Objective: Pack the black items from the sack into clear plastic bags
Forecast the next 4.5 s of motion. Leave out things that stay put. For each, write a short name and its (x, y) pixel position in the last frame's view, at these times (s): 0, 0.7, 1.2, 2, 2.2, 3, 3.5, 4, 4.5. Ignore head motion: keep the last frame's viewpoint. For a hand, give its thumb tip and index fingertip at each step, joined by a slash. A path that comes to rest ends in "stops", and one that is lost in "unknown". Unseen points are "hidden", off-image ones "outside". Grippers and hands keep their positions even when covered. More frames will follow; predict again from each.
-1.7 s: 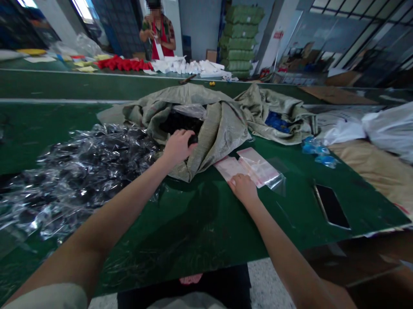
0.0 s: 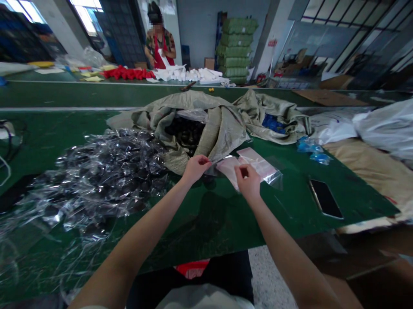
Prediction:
clear plastic bag: (223, 165) (215, 166) (208, 165) (202, 154) (202, 153) (195, 150) (191, 156) (201, 148) (200, 140)
left hand: (212, 163)/(210, 163) (211, 164)/(212, 162) (198, 157)/(198, 161) (197, 147)/(195, 149) (195, 144)/(193, 148) (188, 143)/(185, 151) (188, 146)/(183, 153) (193, 140)/(194, 139) (192, 139)/(190, 141)
right hand: (235, 167)/(237, 169) (214, 163)/(213, 165) (216, 161)/(219, 167) (206, 147)/(210, 152) (206, 147)/(211, 152) (202, 153)/(193, 150) (194, 158)/(191, 158) (210, 137)/(209, 140) (210, 137)/(210, 139)

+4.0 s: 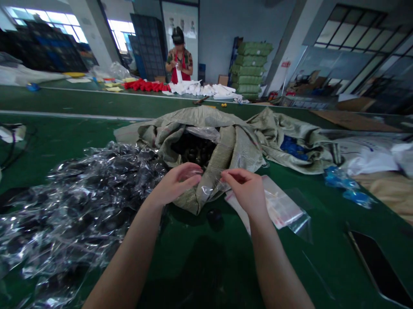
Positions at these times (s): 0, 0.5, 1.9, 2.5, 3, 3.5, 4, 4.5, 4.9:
black oval plastic item: (216, 220) (216, 220) (216, 220) (216, 220) (216, 220) (216, 220) (216, 220) (215, 215) (219, 188)
clear plastic bag: (210, 185) (211, 173) (209, 171) (208, 176) (215, 184) (213, 187) (211, 189) (200, 170) (203, 176)
left hand: (202, 177)/(203, 171) (200, 173)/(198, 172) (193, 171)/(189, 165) (195, 175)/(191, 170) (214, 181)/(205, 181) (210, 182)/(208, 187) (204, 179)/(201, 186) (196, 175)/(195, 180) (200, 179)/(198, 181)
right hand: (224, 173)/(222, 175) (224, 174)/(223, 175) (231, 180)/(225, 180) (230, 179)/(228, 171) (221, 173)/(225, 178) (217, 176)/(221, 183) (217, 179)/(221, 186) (214, 220)/(208, 209) (222, 197)/(224, 185)

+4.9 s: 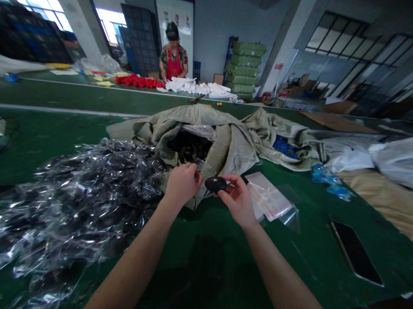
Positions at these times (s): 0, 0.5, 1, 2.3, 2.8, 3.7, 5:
black oval plastic item: (216, 184) (211, 180) (209, 181) (208, 180) (208, 174) (207, 170) (206, 191)
clear plastic bag: (201, 173) (201, 183) (202, 185) (203, 183) (201, 165) (201, 163) (207, 192)
left hand: (197, 175)/(196, 177) (199, 179)/(198, 180) (202, 179)/(201, 181) (206, 179)/(204, 182) (210, 179)/(209, 182) (214, 184)/(212, 186) (208, 178)/(210, 181)
right hand: (219, 191)/(221, 180) (213, 184)/(217, 179) (211, 187)/(214, 180) (212, 179)/(215, 182) (215, 177)/(216, 183) (215, 173)/(217, 185) (217, 186)/(213, 191)

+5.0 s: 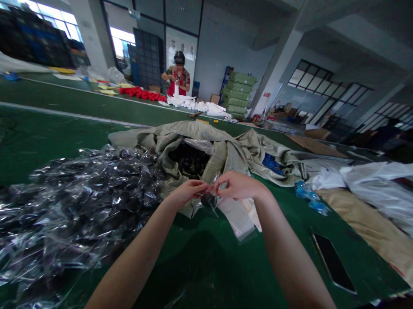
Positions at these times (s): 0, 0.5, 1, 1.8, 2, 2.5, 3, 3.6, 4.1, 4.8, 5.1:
black oval plastic item: (208, 198) (214, 200) (206, 187) (199, 184) (199, 185) (200, 184) (207, 188) (217, 206) (220, 216) stops
clear plastic bag: (208, 199) (214, 195) (211, 179) (201, 174) (201, 175) (202, 174) (210, 181) (218, 203) (221, 212) stops
left hand: (209, 187)/(210, 190) (212, 186)/(213, 189) (205, 176)/(203, 178) (198, 172)/(196, 173) (197, 172)/(196, 173) (197, 172)/(196, 174) (205, 178)/(203, 179) (215, 195)/(210, 196) (222, 200)/(222, 198) (228, 199)/(225, 200) (225, 196)/(224, 197)
right hand: (219, 194)/(215, 198) (224, 195)/(221, 200) (229, 176)/(227, 175) (208, 194)/(206, 195) (208, 194)/(206, 197) (210, 194)/(209, 197) (225, 189)/(222, 188) (231, 195)/(229, 196) (225, 200)/(222, 200) stops

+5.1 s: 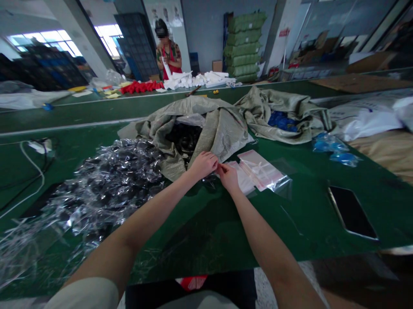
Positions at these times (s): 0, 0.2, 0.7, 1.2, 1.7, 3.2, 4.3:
black oval plastic item: (210, 179) (209, 178) (207, 178) (201, 171) (200, 172) (202, 172) (194, 172)
clear plastic bag: (210, 178) (208, 173) (207, 173) (200, 161) (200, 171) (202, 171) (193, 171)
left hand: (215, 162)/(215, 164) (204, 151)/(205, 152) (195, 167)/(194, 164) (193, 164)/(196, 168) (190, 166)/(194, 168) (196, 173)/(196, 175) (188, 173)/(193, 176)
right hand: (217, 167)/(214, 167) (219, 165)/(216, 166) (218, 163)/(218, 164) (211, 159)/(213, 156) (207, 166)/(208, 162) (213, 169)/(210, 168) (199, 171)/(198, 166)

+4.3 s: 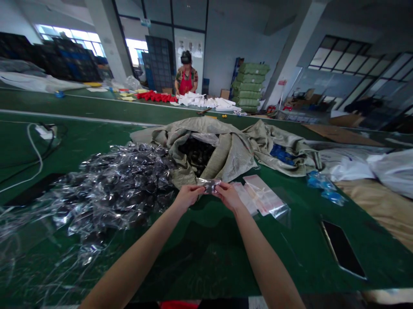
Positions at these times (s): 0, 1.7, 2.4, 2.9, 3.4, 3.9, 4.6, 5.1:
clear plastic bag: hidden (236, 195) (249, 189) (247, 190) (244, 194) (216, 188) (207, 186) (207, 183)
left hand: (206, 187)/(207, 191) (184, 169)/(181, 170) unknown
right hand: (216, 187)/(213, 182) (243, 192)/(240, 194) (253, 186)/(247, 188) (253, 185)/(249, 188) (250, 191)/(248, 192) (246, 194)/(247, 198) (208, 178)/(206, 176) (211, 177)/(209, 176)

